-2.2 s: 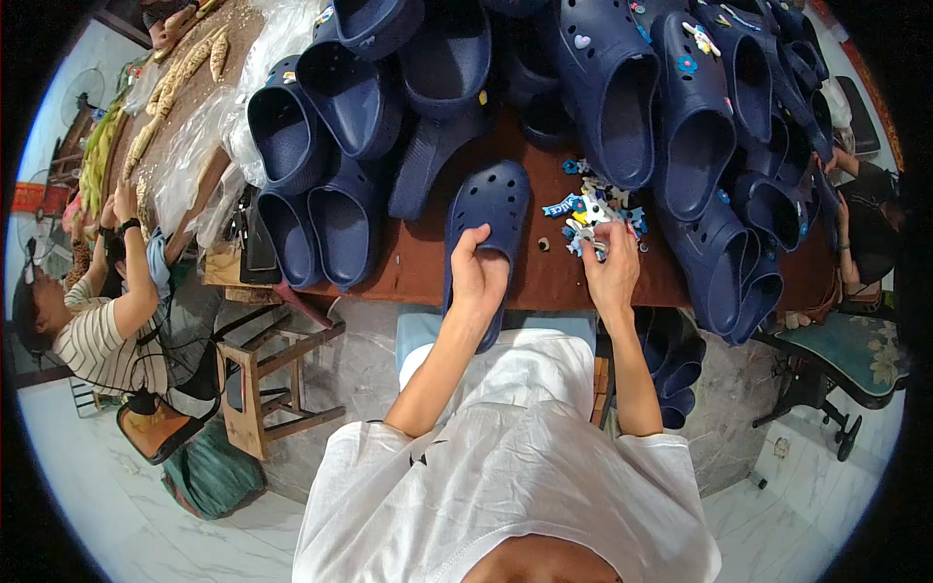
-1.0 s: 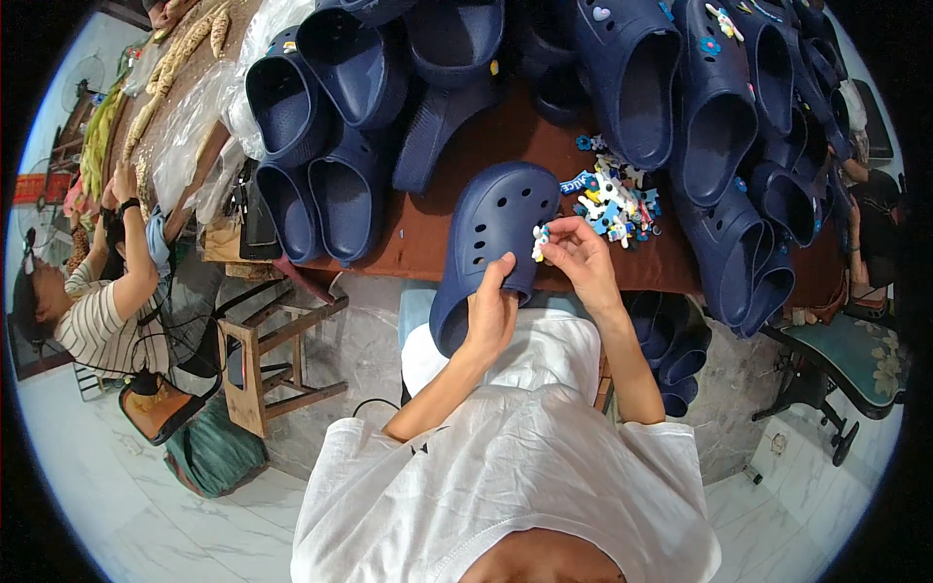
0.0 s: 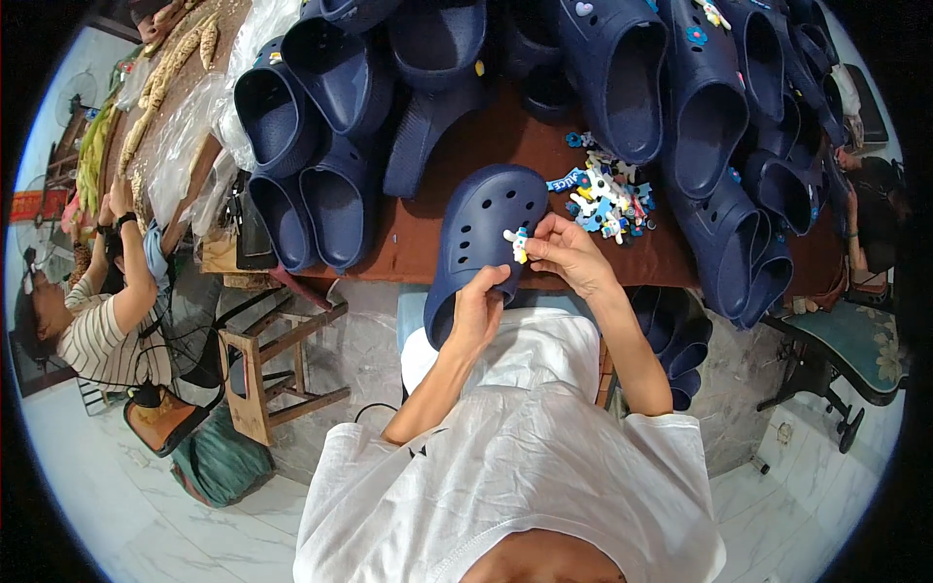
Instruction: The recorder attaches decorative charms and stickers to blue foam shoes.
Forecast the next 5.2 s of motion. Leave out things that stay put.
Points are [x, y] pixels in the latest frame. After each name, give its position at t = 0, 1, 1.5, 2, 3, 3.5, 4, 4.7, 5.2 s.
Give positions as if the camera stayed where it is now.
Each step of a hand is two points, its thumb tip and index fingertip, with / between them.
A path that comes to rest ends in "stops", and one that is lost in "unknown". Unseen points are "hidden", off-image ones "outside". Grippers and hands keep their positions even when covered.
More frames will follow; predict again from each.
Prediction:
white bunny charm: [518, 243] [510, 236] [508, 237] [513, 234] [535, 263] [535, 265] [517, 264] [515, 257] [516, 245]
light blue mouse charm: hidden hidden hidden hidden [538, 218] [539, 220] [528, 217] [529, 208] [510, 199]
left hand: [498, 269]/[499, 258] [490, 261]/[492, 246] [484, 251]/[488, 237] [476, 244]/[482, 227] [512, 279]/[505, 257] [515, 285]/[503, 256] [495, 281]/[485, 256] [479, 258]/[486, 234] [473, 255]/[483, 235]
right hand: [530, 243]/[537, 236] [521, 240]/[522, 224] [539, 233]/[537, 222] [580, 229]/[590, 216] [544, 220]/[544, 211] [546, 218]/[555, 198] [532, 219]/[536, 177] [536, 215]/[556, 188] [506, 250]/[513, 235]

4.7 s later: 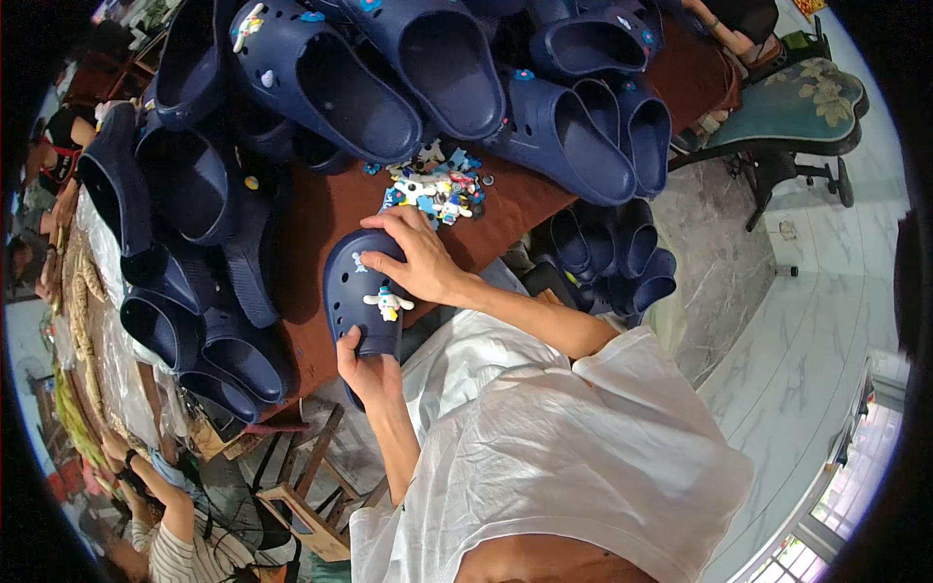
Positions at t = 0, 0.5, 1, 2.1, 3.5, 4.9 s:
navy foam clog: [363, 309] [353, 307] [356, 318] [348, 331] [341, 334] [328, 299]
white bunny charm: [386, 303] [371, 300] [378, 306] [375, 313] hidden [328, 271]
light blue mouse charm: [359, 262] [349, 262] [356, 264] [357, 266] hidden [308, 243]
small pale square charm: hidden hidden hidden [402, 229] [349, 315] [306, 294]
navy foam clog: [189, 61] [189, 61] [189, 61] [189, 61] [189, 61] [128, 182]
left hand: [354, 328]/[353, 302] [350, 328]/[352, 303] [362, 328]/[354, 309] [352, 330]/[349, 313] [354, 319]/[354, 308] [319, 307]/[318, 294]
right hand: [368, 263]/[369, 228] [365, 310]/[360, 294] [392, 257]/[385, 251] [404, 234]/[402, 225] [368, 318]/[355, 312] [134, 214]/[155, 203]

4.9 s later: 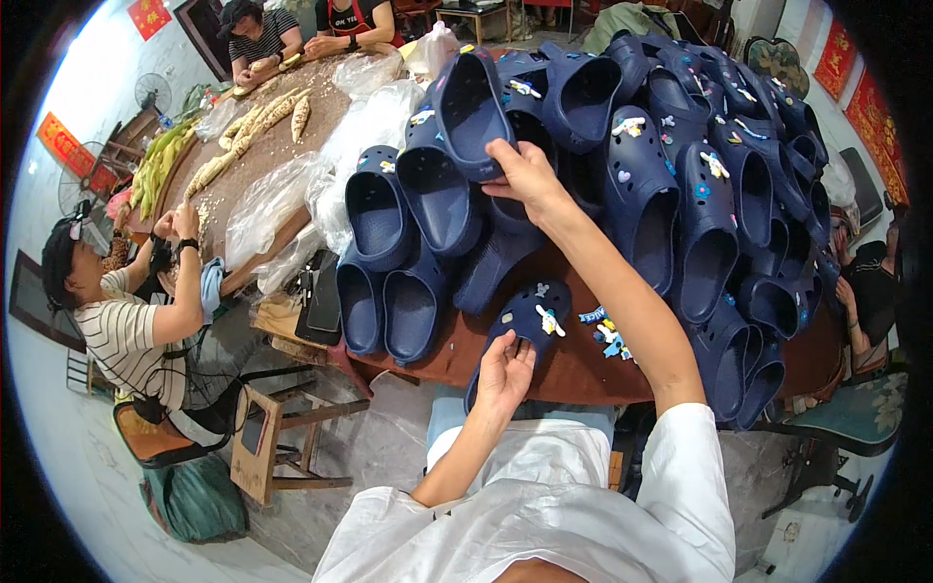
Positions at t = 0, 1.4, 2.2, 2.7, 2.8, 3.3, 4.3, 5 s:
light blue mouse charm: [542, 290] hidden hidden hidden hidden hidden [531, 283] [527, 280]
navy foam clog: [474, 114] [660, 522] [604, 540] [609, 522] [609, 522] [609, 522] hidden hidden
left hand: [511, 334]/[512, 326] [468, 328]/[477, 312] [453, 328]/[461, 312] [458, 327]/[461, 311] [452, 327]/[450, 308] [460, 337]/[452, 315] [518, 323]/[523, 320] [525, 326]/[525, 329]
right hand: [486, 145]/[488, 154] [641, 563]/[650, 552] [612, 562]/[616, 550] [575, 522]/[577, 517] [572, 505]/[572, 503] [585, 487]/[587, 486] [643, 386]/[640, 381] [586, 134]/[576, 142]

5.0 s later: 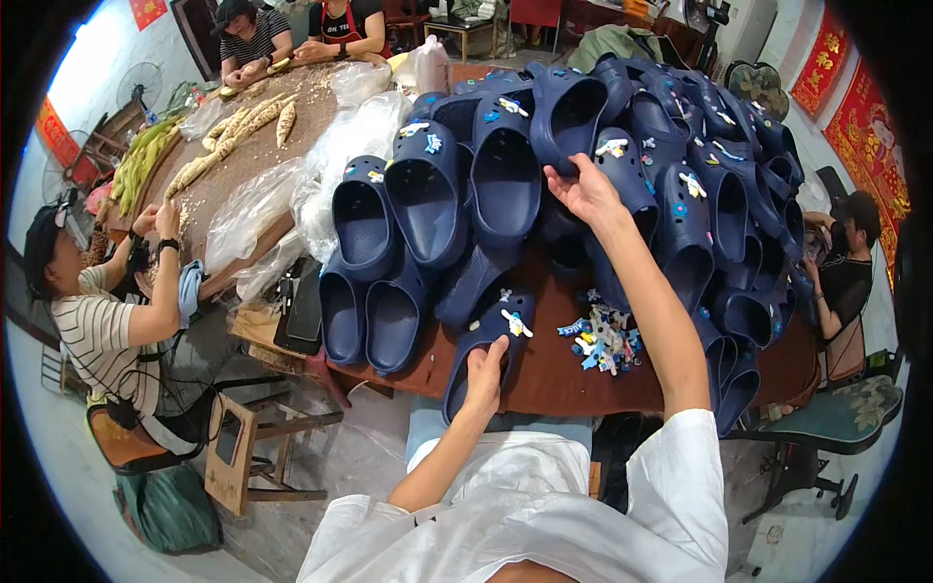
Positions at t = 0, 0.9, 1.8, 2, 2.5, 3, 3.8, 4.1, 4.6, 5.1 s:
navy foam clog: [488, 347] [499, 343] [499, 351] [499, 351] [499, 351] [496, 337] [500, 339] [523, 330] [548, 318] [497, 258]
white bunny charm: [516, 324] [518, 323] [518, 325] [518, 325] [518, 325] [519, 337] [533, 337] [557, 330] [592, 313] [525, 227]
light blue mouse charm: [506, 294] [511, 294] [511, 298] [511, 298] [511, 298] [510, 297] [509, 295] [537, 286] [573, 268] [495, 178]
small pale square charm: [474, 325] hidden hidden hidden hidden hidden [478, 348] [503, 339] [538, 321] [459, 243]
navy foam clog: [566, 120] [762, 448] [590, 569] [590, 549] hidden hidden hidden hidden hidden hidden
left hand: [503, 339]/[503, 343] [487, 328]/[489, 330] [471, 317]/[472, 328] [464, 319]/[464, 329] [471, 328]/[475, 330] [485, 339]/[488, 329] [506, 377]/[520, 377] [538, 404]/[535, 381] [523, 405]/[491, 357] [472, 356]/[448, 317]
right hand: [569, 154]/[558, 162] [704, 465]/[686, 455] outside [615, 571]/[617, 570] [586, 551]/[589, 545] [626, 486]/[622, 484] [499, 434]/[514, 399] [519, 419]/[531, 392] [543, 398]/[548, 373] [518, 385]/[517, 349]

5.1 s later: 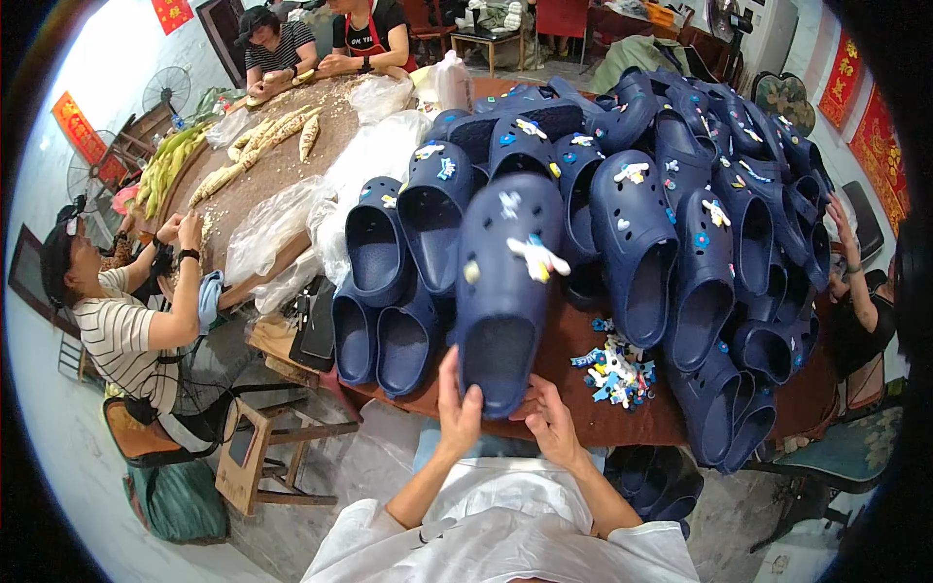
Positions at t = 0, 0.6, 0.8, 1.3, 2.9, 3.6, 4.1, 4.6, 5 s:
navy foam clog: [509, 289] [467, 170] [470, 163] [471, 159] stops
white bunny charm: [538, 258] [489, 106] [501, 106] hidden hidden hidden hidden hidden hidden
navy foam clog: hidden hidden hidden hidden hidden [676, 514] [676, 482] [539, 402] [524, 397]
left hand: [478, 387]/[457, 346] [431, 207]/[432, 202] [429, 185]/[437, 199] [412, 184]/[423, 188] [510, 424]/[517, 411] [514, 423]/[522, 411] [518, 425]/[525, 411] [487, 437]/[485, 394] [517, 432]/[497, 388]
right hand: [523, 417]/[527, 379] [540, 439]/[536, 429] [544, 435]/[541, 425] [566, 441]/[560, 434] [648, 513]/[655, 513] [638, 542]/[640, 540] [653, 506]/[644, 504] [566, 483]/[573, 464] [520, 476]/[524, 468]

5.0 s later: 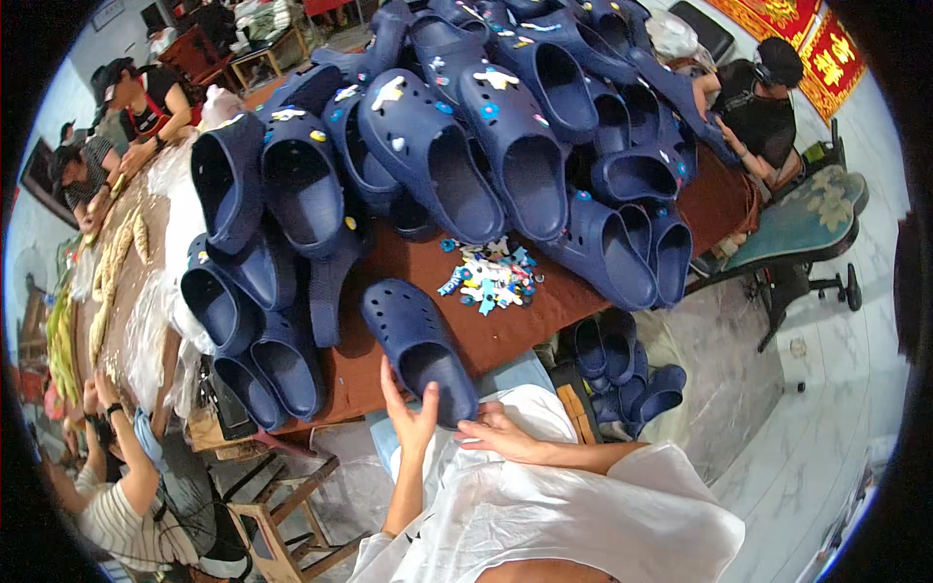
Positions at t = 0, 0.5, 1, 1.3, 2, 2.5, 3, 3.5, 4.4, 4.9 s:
navy foam clog: [229, 178] [229, 178] [229, 178] [229, 178] [553, 156] [637, 155] [617, 154] stops
white bunny charm: hidden hidden hidden hidden [601, 99] [628, 112] [651, 124] [651, 124] [651, 124] hidden
navy foam clog: [418, 350] [398, 341] [402, 331] [402, 331] [402, 331] [402, 331] [402, 331] [396, 332] [394, 339] [390, 340]
left hand: [430, 386]/[387, 357] [379, 370]/[361, 346] [289, 229]/[232, 207] [273, 217]/[229, 195] [507, 285]/[519, 267] [436, 361]/[441, 345] [407, 382]/[404, 364] [412, 344]/[401, 328] [408, 347]/[408, 335] [383, 331]/[397, 315]
right hand: [466, 422]/[468, 411] [485, 371]/[480, 355] [501, 335]/[496, 325] [513, 338]/[509, 333] [535, 246]/[544, 207] [644, 169]/[629, 170] [620, 188]/[635, 178] [495, 322]/[487, 316] [484, 283]/[490, 264] [490, 268]/[485, 263]

